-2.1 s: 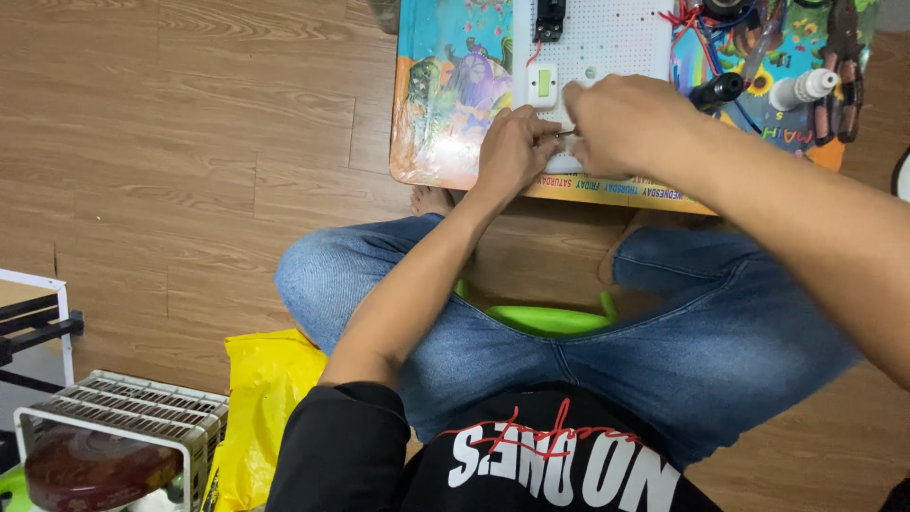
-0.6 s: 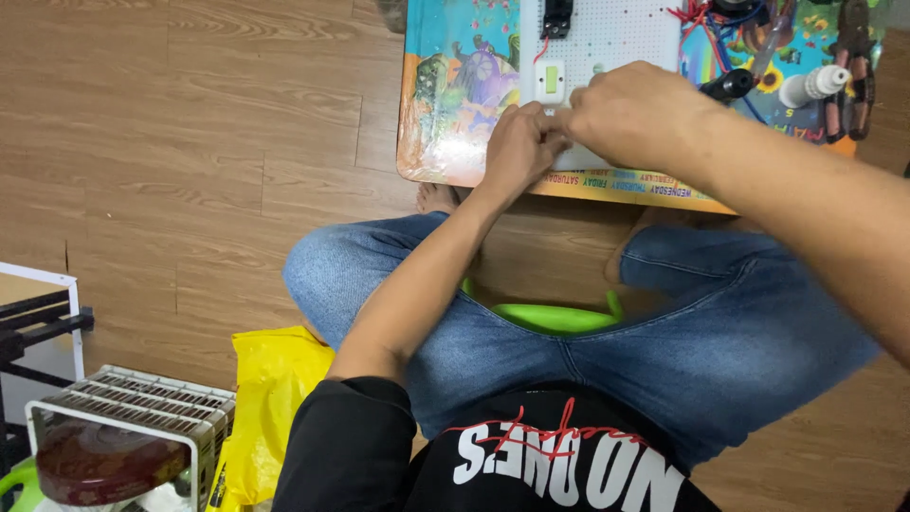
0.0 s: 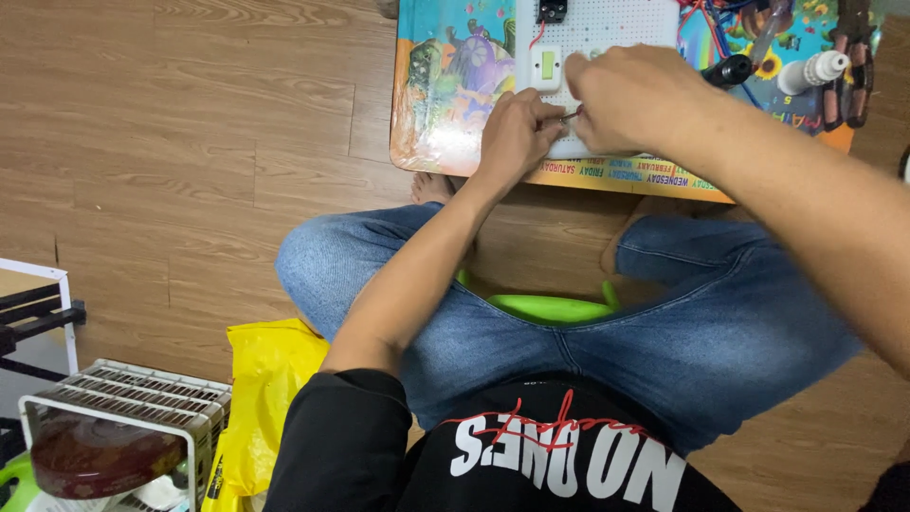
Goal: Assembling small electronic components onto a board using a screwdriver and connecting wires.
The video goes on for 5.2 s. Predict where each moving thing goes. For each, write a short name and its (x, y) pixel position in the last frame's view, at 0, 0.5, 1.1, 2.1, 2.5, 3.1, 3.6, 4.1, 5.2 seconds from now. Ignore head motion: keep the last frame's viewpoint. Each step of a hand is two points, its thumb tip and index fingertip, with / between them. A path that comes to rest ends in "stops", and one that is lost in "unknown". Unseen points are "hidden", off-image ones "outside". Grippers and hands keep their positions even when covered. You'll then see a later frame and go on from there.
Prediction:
left hand: (562, 126)/(566, 112) (567, 126)/(563, 107) (565, 124)/(564, 107) (563, 126)/(568, 126) (561, 122)/(568, 121) (556, 150)/(559, 99) (574, 130)/(566, 122) (571, 120)/(561, 119) (578, 127)/(568, 123)
right hand: (587, 116)/(590, 86) (582, 87)/(613, 93) (582, 94)/(613, 94) (602, 104)/(585, 105) (591, 114)/(580, 98) (586, 110)/(587, 73) (601, 107)/(560, 111) (599, 113)/(572, 103) (597, 102)/(539, 108)

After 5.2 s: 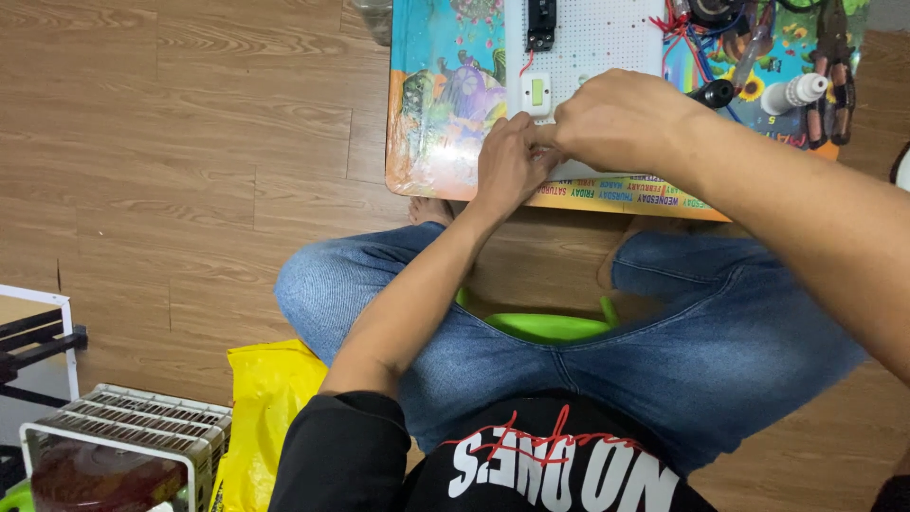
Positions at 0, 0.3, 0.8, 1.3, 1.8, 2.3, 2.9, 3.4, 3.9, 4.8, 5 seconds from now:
purple-handled screwdriver: hidden hidden (579, 126) (677, 103) (634, 84) stops
clear tester screwdriver with red cap: hidden hidden hidden hidden hidden hidden outside outside outside (649, 36) (572, 89)
short red switch wire: hidden hidden hidden hidden (521, 151) (521, 151) (521, 151) (521, 151) (521, 151) (536, 144) (540, 147)
left hand: (567, 152)/(558, 149) (564, 142)/(551, 145) (561, 150)/(552, 137) (554, 136)/(542, 134) (603, 203)/(582, 205) (611, 233)/(627, 230) (615, 250)/(617, 248) (599, 245)/(612, 248) (552, 211)/(569, 211) (538, 154)/(542, 144) (538, 150)/(539, 152)
right hand: (582, 131)/(527, 136) (568, 141)/(581, 128) (576, 137)/(575, 124) (660, 90)/(678, 82) (618, 95)/(644, 89) (778, 72)/(766, 49) (706, 49)/(714, 72) (672, 1)/outside outside (665, 65)/(671, 42) (597, 115)/(608, 101)

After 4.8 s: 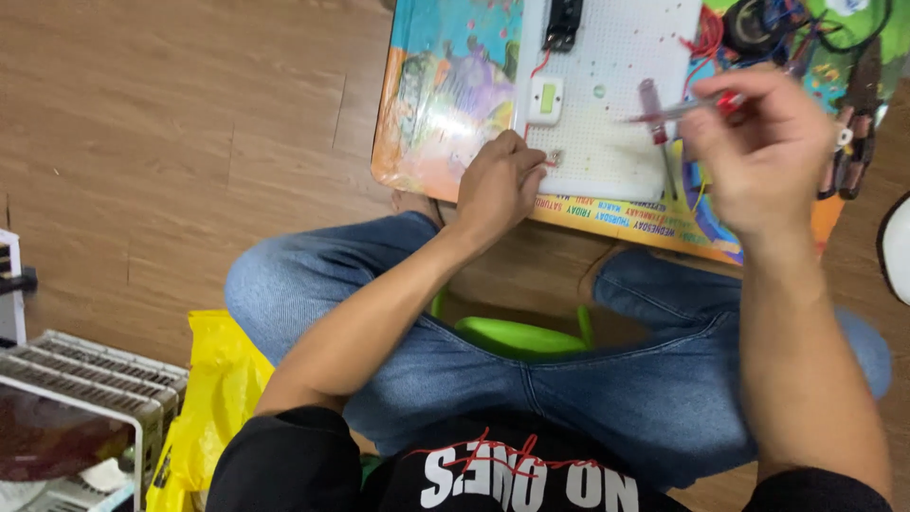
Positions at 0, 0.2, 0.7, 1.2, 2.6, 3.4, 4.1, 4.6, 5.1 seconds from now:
clear tester screwdriver with red cap: (688, 108) (588, 149) (569, 154) (571, 151) (525, 149) (512, 149) (521, 150) (519, 154) (534, 157)
left hand: (538, 171)/(544, 160) (538, 167)/(540, 168) (527, 166)/(524, 175) (521, 163)/(518, 174) (524, 159)/(522, 170) (524, 162)/(522, 172) (527, 163)/(525, 172) stops
right hand: (690, 108)/(702, 85) (607, 149)/(621, 136) (596, 152)/(609, 142) (594, 146)/(615, 140) (578, 148)/(591, 119) (588, 140)/(598, 112) (593, 144)/(598, 109) (574, 148)/(571, 123) (571, 150)/(580, 130)

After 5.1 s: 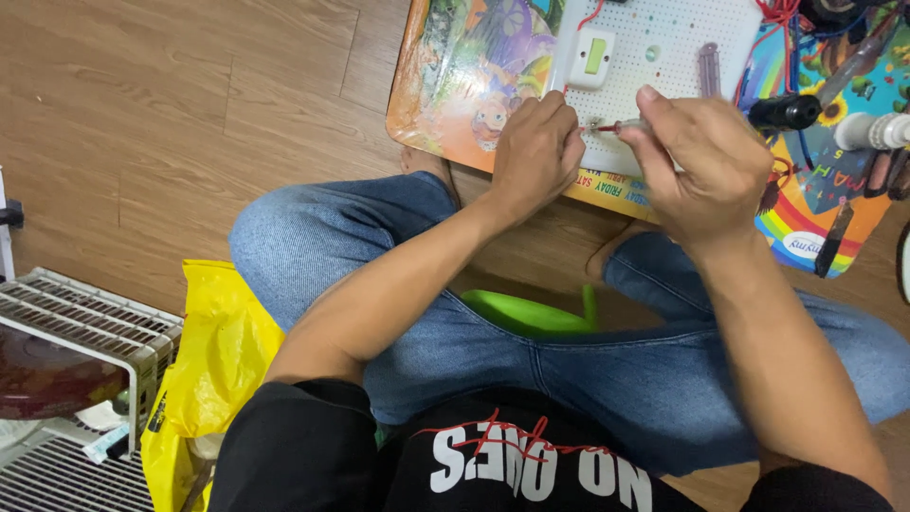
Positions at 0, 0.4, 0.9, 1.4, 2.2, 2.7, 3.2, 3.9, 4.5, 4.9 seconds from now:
clear tester screwdriver with red cap: (626, 127) (625, 123) (631, 127) (627, 134) (647, 132) (634, 133) (635, 136) (633, 133) (631, 143) (638, 137)
right hand: (625, 118)/(642, 95) (638, 115)/(649, 79) (633, 117)/(655, 86) (620, 140)/(632, 96) (645, 127)/(657, 65) (623, 136)/(634, 88) (640, 142)/(637, 87) (642, 128)/(643, 84) (619, 143)/(613, 119) (627, 135)/(630, 109)

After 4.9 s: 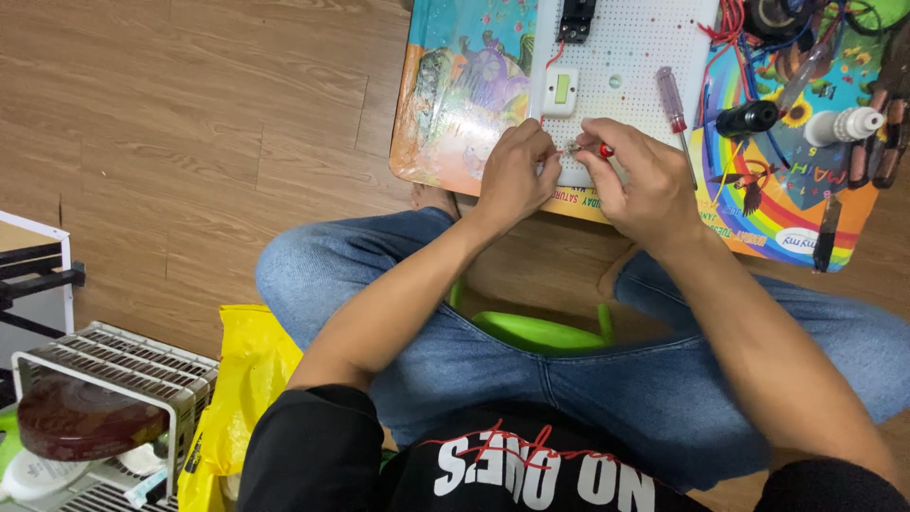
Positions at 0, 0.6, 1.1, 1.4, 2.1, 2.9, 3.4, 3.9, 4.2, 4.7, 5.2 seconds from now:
clear tester screwdriver with red cap: (594, 148) (593, 148) (585, 151) (643, 98) (610, 134) (589, 143) (595, 141) (591, 146) (591, 146) (579, 144) (602, 138)
left hand: (552, 156)/(549, 161) (537, 156)/(533, 165) (548, 164)/(545, 164) (556, 149)/(539, 165) (565, 160)/(564, 131) stops
right hand: (586, 147)/(583, 125) (579, 155)/(583, 133) (568, 148)/(575, 140) (626, 105)/(619, 98) (593, 133)/(599, 113) (584, 146)/(576, 112) (601, 127)/(597, 100) (591, 148)/(580, 119) (591, 148)/(584, 117) (587, 148)/(572, 122) (601, 140)/(609, 97)

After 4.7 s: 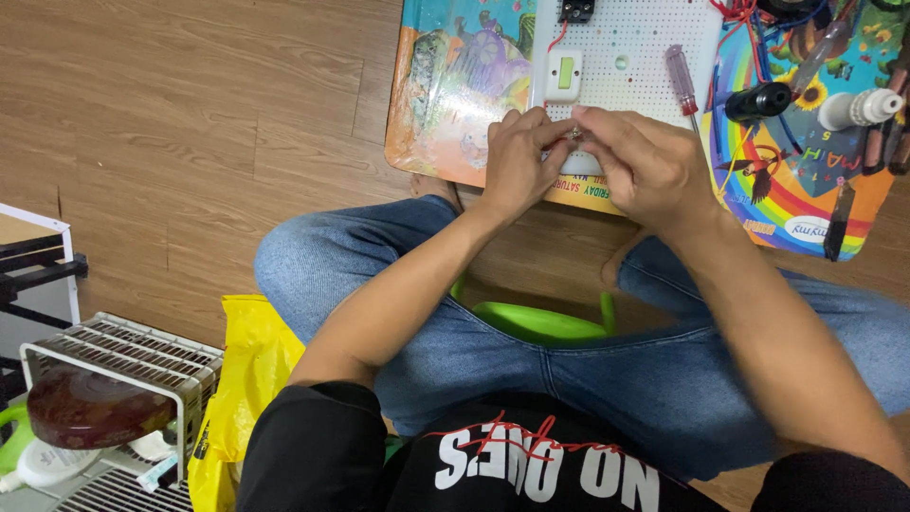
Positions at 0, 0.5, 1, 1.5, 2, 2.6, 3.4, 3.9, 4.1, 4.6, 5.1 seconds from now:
clear tester screwdriver with red cap: (582, 134) (606, 126) (590, 133) (587, 138) (583, 135) (579, 137) (581, 135) (643, 118) (599, 136) (597, 137) (594, 130)
left hand: (572, 142)/(575, 125) (572, 145)/(573, 122) (571, 147)/(571, 122) (573, 143)/(574, 130) (574, 143)/(576, 129) (572, 144)/(576, 130) (573, 144)/(574, 130) (535, 141)/(539, 135) (538, 143)/(540, 134) (541, 147)/(542, 131) (549, 148)/(545, 128)
right hand: (589, 138)/(573, 111) (604, 128)/(614, 83) (597, 139)/(582, 113) (587, 136)/(568, 117) (591, 135)/(580, 119) (582, 137)/(576, 122) (584, 139)/(579, 115) (633, 127)/(618, 111) (590, 141)/(586, 120) (583, 139)/(585, 126) (573, 133)/(586, 128)

